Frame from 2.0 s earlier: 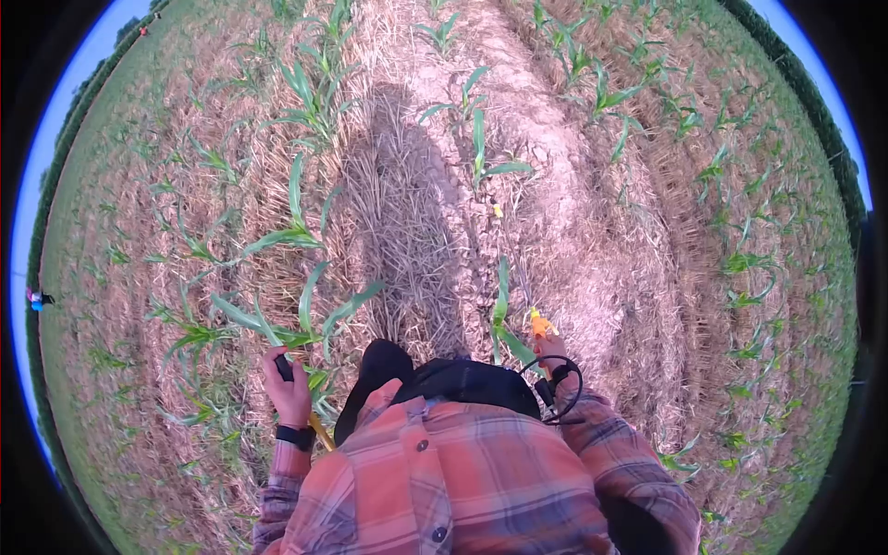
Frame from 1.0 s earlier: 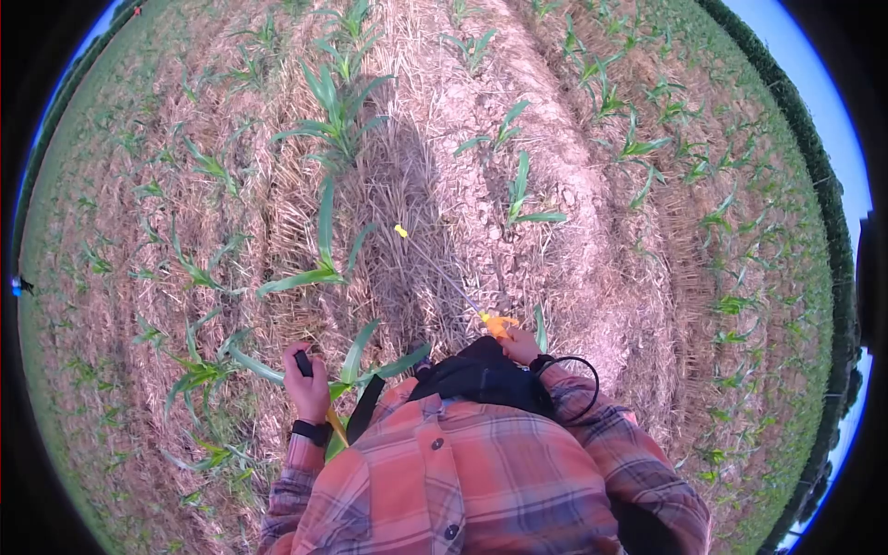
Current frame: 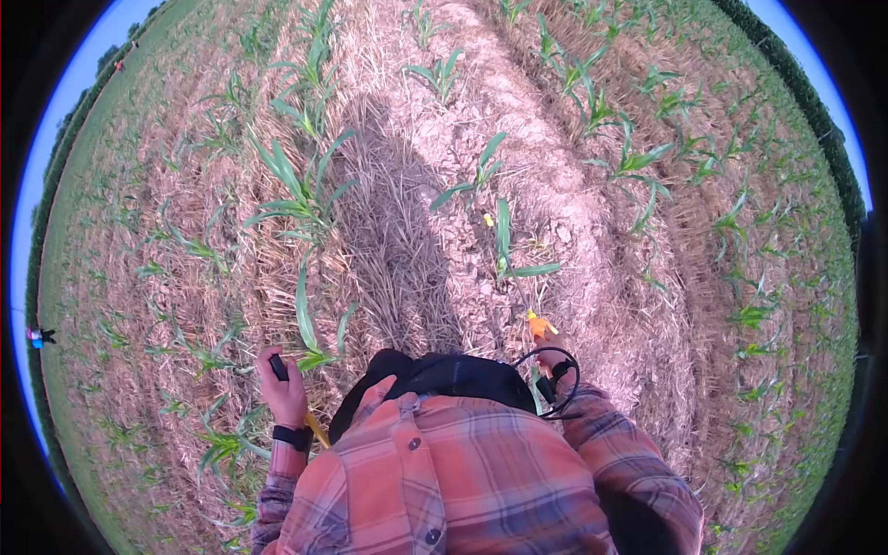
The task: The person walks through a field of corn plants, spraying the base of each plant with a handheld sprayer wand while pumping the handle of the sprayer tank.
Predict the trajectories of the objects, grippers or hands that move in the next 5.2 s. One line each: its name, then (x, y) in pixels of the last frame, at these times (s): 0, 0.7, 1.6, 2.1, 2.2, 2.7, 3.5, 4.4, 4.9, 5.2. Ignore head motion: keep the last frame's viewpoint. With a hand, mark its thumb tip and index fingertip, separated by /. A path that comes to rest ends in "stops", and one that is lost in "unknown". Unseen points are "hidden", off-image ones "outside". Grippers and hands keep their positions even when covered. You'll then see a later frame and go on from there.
sprayer wand with orange grip: (519, 289) (526, 201) (368, 180) (468, 116) (487, 110) (491, 90) (344, 90) (470, 34) (439, 24) (388, 29)
yellow pump lever with black grip: (300, 402) (264, 269) (250, 184) (287, 125) (291, 116) (295, 98) (246, 69) (300, 6) (308, 20) (303, 19)
left hand: (290, 363)/(279, 352) (268, 239)/(262, 229) (255, 165)/(250, 158) (290, 111)/(286, 104) (294, 103)/(290, 96) (298, 87)/(295, 82) (252, 65)/(247, 62) (299, 5)/(295, 0) (312, 16)/(309, 14) (308, 15)/(305, 13)
right hand: (534, 338)/(536, 344) (529, 244)/(527, 256) (421, 189)/(429, 191) (485, 143)/(487, 151) (496, 137)/(497, 143) (489, 117)/(490, 120) (388, 82)/(394, 86) (470, 49)/(470, 53) (443, 36)/(442, 40) (404, 32)/(408, 37)

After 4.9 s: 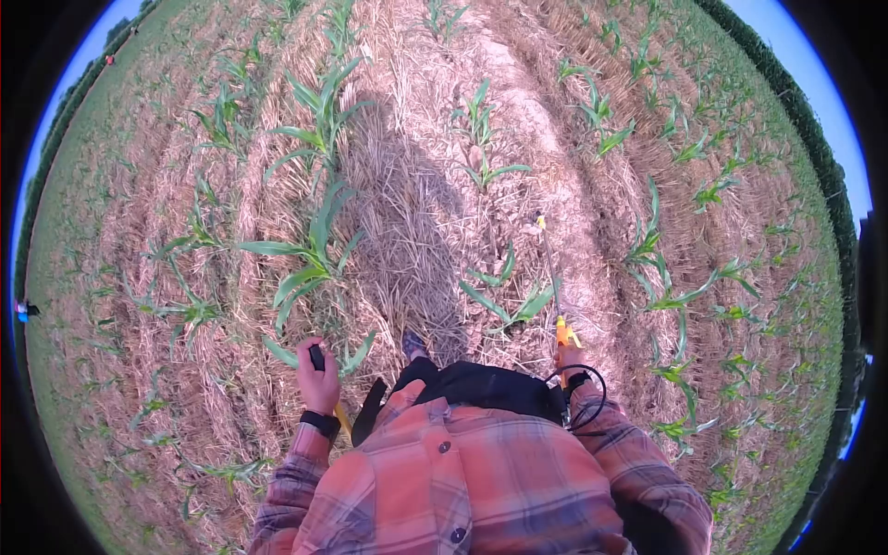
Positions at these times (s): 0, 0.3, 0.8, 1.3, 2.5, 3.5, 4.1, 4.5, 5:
sprayer wand with orange grip: (555, 293) (466, 276) (379, 285) (442, 195) (467, 112) (435, 86) (508, 51) (486, 44) (396, 31)
yellow pump lever with black grip: (330, 393) (306, 345) (244, 331) (320, 196) (293, 109) (328, 38) (351, 19) (341, 18) (331, 11)
left hand: (328, 354)/(319, 343) (309, 310)/(301, 298) (242, 302)/(232, 290) (322, 169)/(318, 160) (298, 96)/(294, 91) (330, 31)/(327, 26) (351, 15)/(349, 10) (341, 14)/(339, 10) (333, 9)/(330, 5)
right hand: (559, 343)/(556, 350) (501, 326)/(506, 335) (456, 298)/(459, 299) (485, 226)/(492, 231) (478, 137)/(479, 142) (461, 102)/(467, 107) (504, 69)/(505, 72) (487, 58)/(487, 62) (425, 33)/(432, 38)

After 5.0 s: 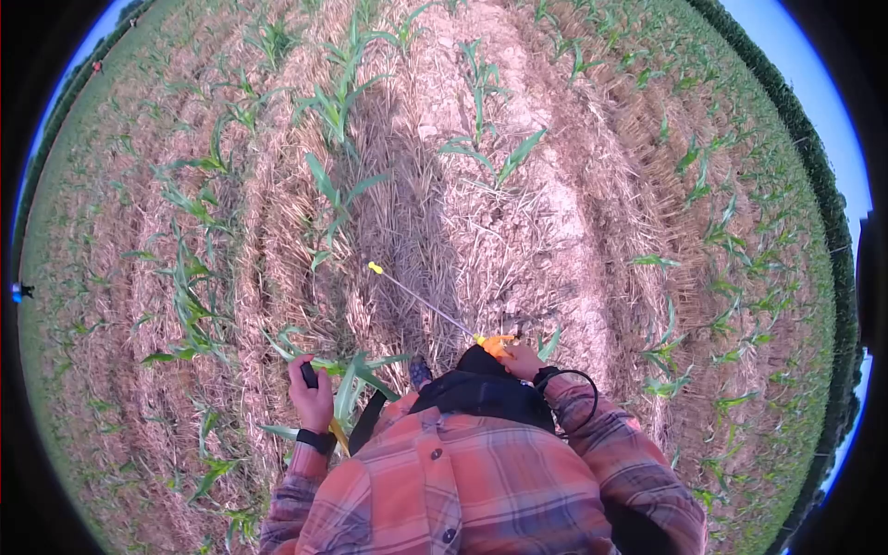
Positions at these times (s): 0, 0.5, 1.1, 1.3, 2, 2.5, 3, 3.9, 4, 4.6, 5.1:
sprayer wand with orange grip: (443, 314) (456, 273) (571, 196) (595, 186) (474, 136) (413, 138) (481, 97) (500, 51) (474, 49) (403, 48) (463, 31)
yellow pump lever with black grip: (325, 409) (342, 326) (385, 245) (376, 224) (330, 136) (339, 97) (380, 52) (355, 24) (348, 25) outside outside
left hand: (320, 371)/(311, 359) (336, 288)/(329, 274) (376, 207)/(371, 194) (372, 191)/(365, 179) (334, 117)/(328, 109) (338, 83)/(333, 77) (377, 43)/(374, 36) (356, 20)/(354, 15) (350, 20)/(348, 17) outside outside
right hand: (499, 358)/(507, 362) (505, 308)/(510, 308) (578, 235)/(576, 242) (590, 221)/(589, 224) (497, 166)/(500, 175) (468, 148)/(469, 151) (508, 121)/(512, 129) (503, 67)/(503, 70) (485, 65)/(486, 69) (447, 50)/(447, 54) (482, 42)/(485, 47)

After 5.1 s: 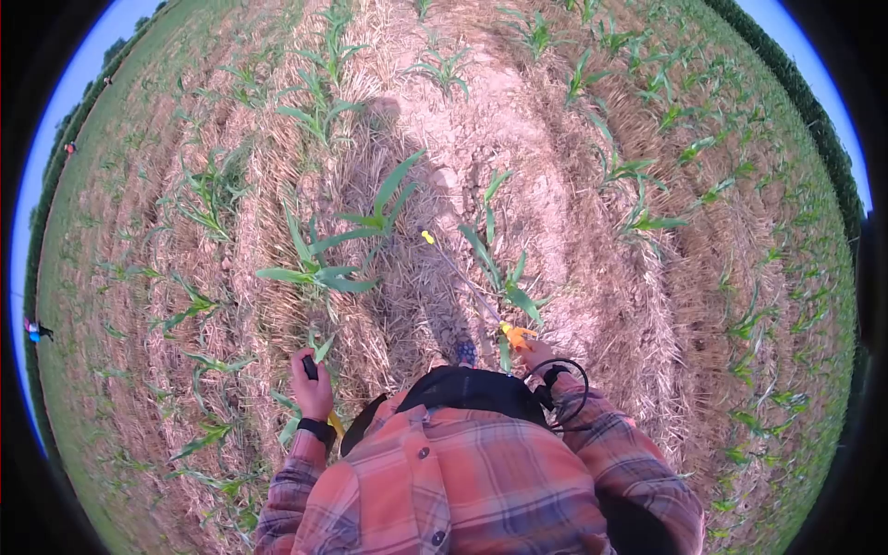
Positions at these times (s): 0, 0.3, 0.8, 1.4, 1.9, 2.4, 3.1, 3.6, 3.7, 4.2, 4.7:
sprayer wand with orange grip: (480, 298) (561, 254) (543, 215) (365, 208) (390, 168) (503, 105) (429, 82) (352, 90) (352, 93) (407, 55) (473, 25)
yellow pump lever with black grip: (325, 402) (306, 399) (302, 311) (228, 255) (279, 172) (294, 120) (304, 89) (263, 63) (273, 66) (321, 28) (324, 18)
left hand: (318, 365)/(310, 355) (296, 359)/(284, 348) (298, 275)/(291, 264) (231, 236)/(222, 225) (282, 154)/(278, 145) (294, 108)/(290, 100) (306, 80)/(303, 75) (265, 61)/(259, 58) (273, 64)/(268, 60) (321, 24)/(319, 20) (323, 16)/(320, 13)
right hand: (516, 348)/(520, 354) (567, 306)/(565, 311) (544, 257)/(544, 260) (417, 227)/(427, 231) (436, 189)/(444, 193) (509, 134)/(510, 138) (448, 100)/(451, 105) (398, 80)/(404, 85) (396, 83)/(401, 88) (433, 64)/(437, 69) (473, 37)/(474, 40)

